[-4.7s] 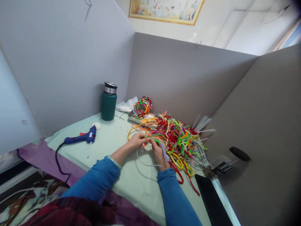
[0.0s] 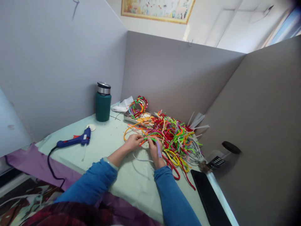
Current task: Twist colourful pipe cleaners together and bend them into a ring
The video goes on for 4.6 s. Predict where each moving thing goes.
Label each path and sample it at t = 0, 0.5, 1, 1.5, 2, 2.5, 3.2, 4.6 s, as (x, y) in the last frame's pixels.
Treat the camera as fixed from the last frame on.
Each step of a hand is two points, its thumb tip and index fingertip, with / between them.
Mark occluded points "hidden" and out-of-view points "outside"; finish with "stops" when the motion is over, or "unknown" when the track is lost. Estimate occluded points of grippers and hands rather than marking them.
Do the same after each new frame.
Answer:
headband partly wrapped in purple and green pipe cleaners: (143, 139) (144, 139) (144, 140) (144, 139) (144, 138) (140, 133) (140, 140) (135, 144)
left hand: (144, 139)/(144, 142) (147, 143)/(144, 144) (146, 141)/(142, 146) (145, 140)/(144, 143) (145, 138)/(144, 142) (141, 131)/(141, 134) (145, 135)/(143, 141) (147, 141)/(143, 146)
right hand: (149, 138)/(148, 138) (149, 137)/(148, 139) (148, 139)/(147, 139) (148, 138)/(146, 139) (149, 137)/(147, 138) (145, 144)/(141, 142) (147, 142)/(145, 139) (147, 135)/(145, 140)

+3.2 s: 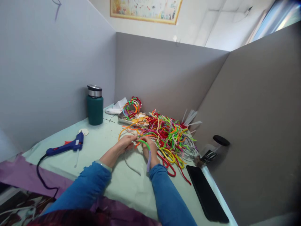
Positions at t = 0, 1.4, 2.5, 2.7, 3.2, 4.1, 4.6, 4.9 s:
headband partly wrapped in purple and green pipe cleaners: (135, 141) (130, 145) (136, 144) (137, 146) (134, 149) stops
orange pipe cleaner: (146, 137) (148, 136) (144, 131) (143, 132) (148, 128) (151, 131) (152, 133) (146, 135)
left hand: (140, 136)/(138, 142) (141, 142)/(138, 147) (143, 139)/(141, 144) (145, 142)/(142, 146) (139, 144)/(140, 143) (144, 142)/(142, 147) (144, 142)/(143, 147) (143, 140)/(143, 148)
right hand: (142, 142)/(140, 139) (141, 136)/(140, 140) (142, 137)/(141, 137) (141, 138)/(141, 139) (147, 135)/(146, 136) (144, 136)/(145, 139) (147, 135)/(145, 139) (143, 137)/(140, 138)

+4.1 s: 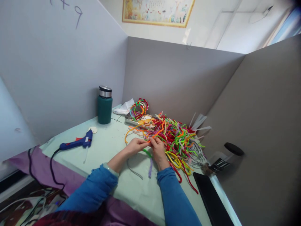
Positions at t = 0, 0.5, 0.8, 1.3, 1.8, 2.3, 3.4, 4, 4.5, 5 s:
orange pipe cleaner: (158, 133) (158, 136) (153, 137) (154, 141) (153, 146) (149, 149) (125, 157) (124, 162) (124, 163) (145, 147)
left hand: (150, 144)/(148, 149) (150, 144)/(149, 149) (149, 142)/(149, 150) (148, 145)/(150, 149) (151, 147)/(150, 155) (150, 152)/(149, 154) (149, 143)/(149, 147) (150, 144)/(148, 149) (149, 141)/(147, 145) (150, 147)/(150, 151)
right hand: (151, 138)/(151, 141) (153, 137)/(151, 141) (150, 139)/(147, 139) (161, 136)/(160, 136) (156, 137)/(155, 141) (153, 138)/(152, 140) (153, 138)/(152, 142) (152, 138)/(152, 144) (151, 140)/(150, 140) (167, 135)/(167, 140)

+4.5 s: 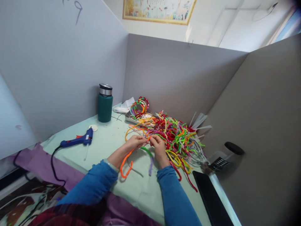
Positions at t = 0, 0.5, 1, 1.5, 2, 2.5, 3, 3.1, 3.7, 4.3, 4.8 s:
orange pipe cleaner: (124, 161) (145, 145) (149, 134) (161, 135) (168, 141) (173, 141) (172, 139) (169, 142) (169, 141) (172, 140) (169, 138)
left hand: (149, 139)/(147, 144) (150, 145)/(150, 149) (147, 138)/(146, 141) (149, 142)/(150, 145) (148, 142)/(146, 146) (149, 141)/(147, 146) (147, 138)/(148, 143) (147, 139)/(148, 143) (146, 143)/(146, 143) (145, 140)/(147, 143) (147, 145)/(148, 150)
right hand: (151, 138)/(150, 138) (167, 134)/(167, 139) (152, 136)/(151, 136) (160, 134)/(157, 138) (147, 138)/(149, 145) (153, 135)/(154, 143) (152, 136)/(152, 142) (152, 136)/(153, 142) (151, 137)/(154, 144) (152, 136)/(151, 141) (150, 137)/(152, 144)

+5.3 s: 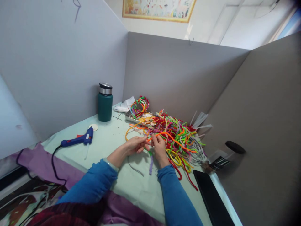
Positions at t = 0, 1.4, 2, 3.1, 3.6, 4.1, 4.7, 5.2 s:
orange pipe cleaner: (170, 136) (173, 138) (162, 130) (170, 132) (169, 130) (167, 126) stops
left hand: (148, 138)/(151, 145) (150, 142)/(147, 146) (144, 144)/(145, 147) (139, 146)/(140, 147) (143, 145)/(142, 149) (147, 143)/(142, 149) (146, 146)/(142, 149) (147, 146)/(143, 149)
right hand: (153, 135)/(154, 142) (150, 136)/(152, 143) (157, 134)/(158, 142) (147, 139)/(150, 144) stops

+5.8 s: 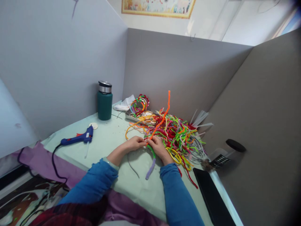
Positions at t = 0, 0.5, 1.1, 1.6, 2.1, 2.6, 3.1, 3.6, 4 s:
headband partly wrapped in purple and green pipe cleaners: (142, 144) (142, 144) (145, 139) (144, 138) (141, 133) (141, 135) (140, 134) (143, 136) (143, 137)
orange pipe cleaner: (163, 119) (169, 127) (161, 130) (162, 131) (176, 136) (172, 138) (149, 175) (151, 119) (137, 117)
left hand: (148, 143)/(144, 147) (147, 144)/(146, 145) (149, 139)/(148, 141) (148, 137)/(149, 137) (144, 131)/(142, 135) (144, 134)/(141, 136) (142, 135)/(139, 135) (145, 137)/(142, 136) (145, 138)/(143, 136)
right hand: (148, 140)/(147, 142) (149, 138)/(150, 142) (150, 136)/(151, 138) (149, 138)/(149, 138) (146, 137)/(146, 143) (143, 140)/(140, 137) (142, 142)/(139, 136) (144, 138)/(140, 134) (143, 139)/(140, 133)

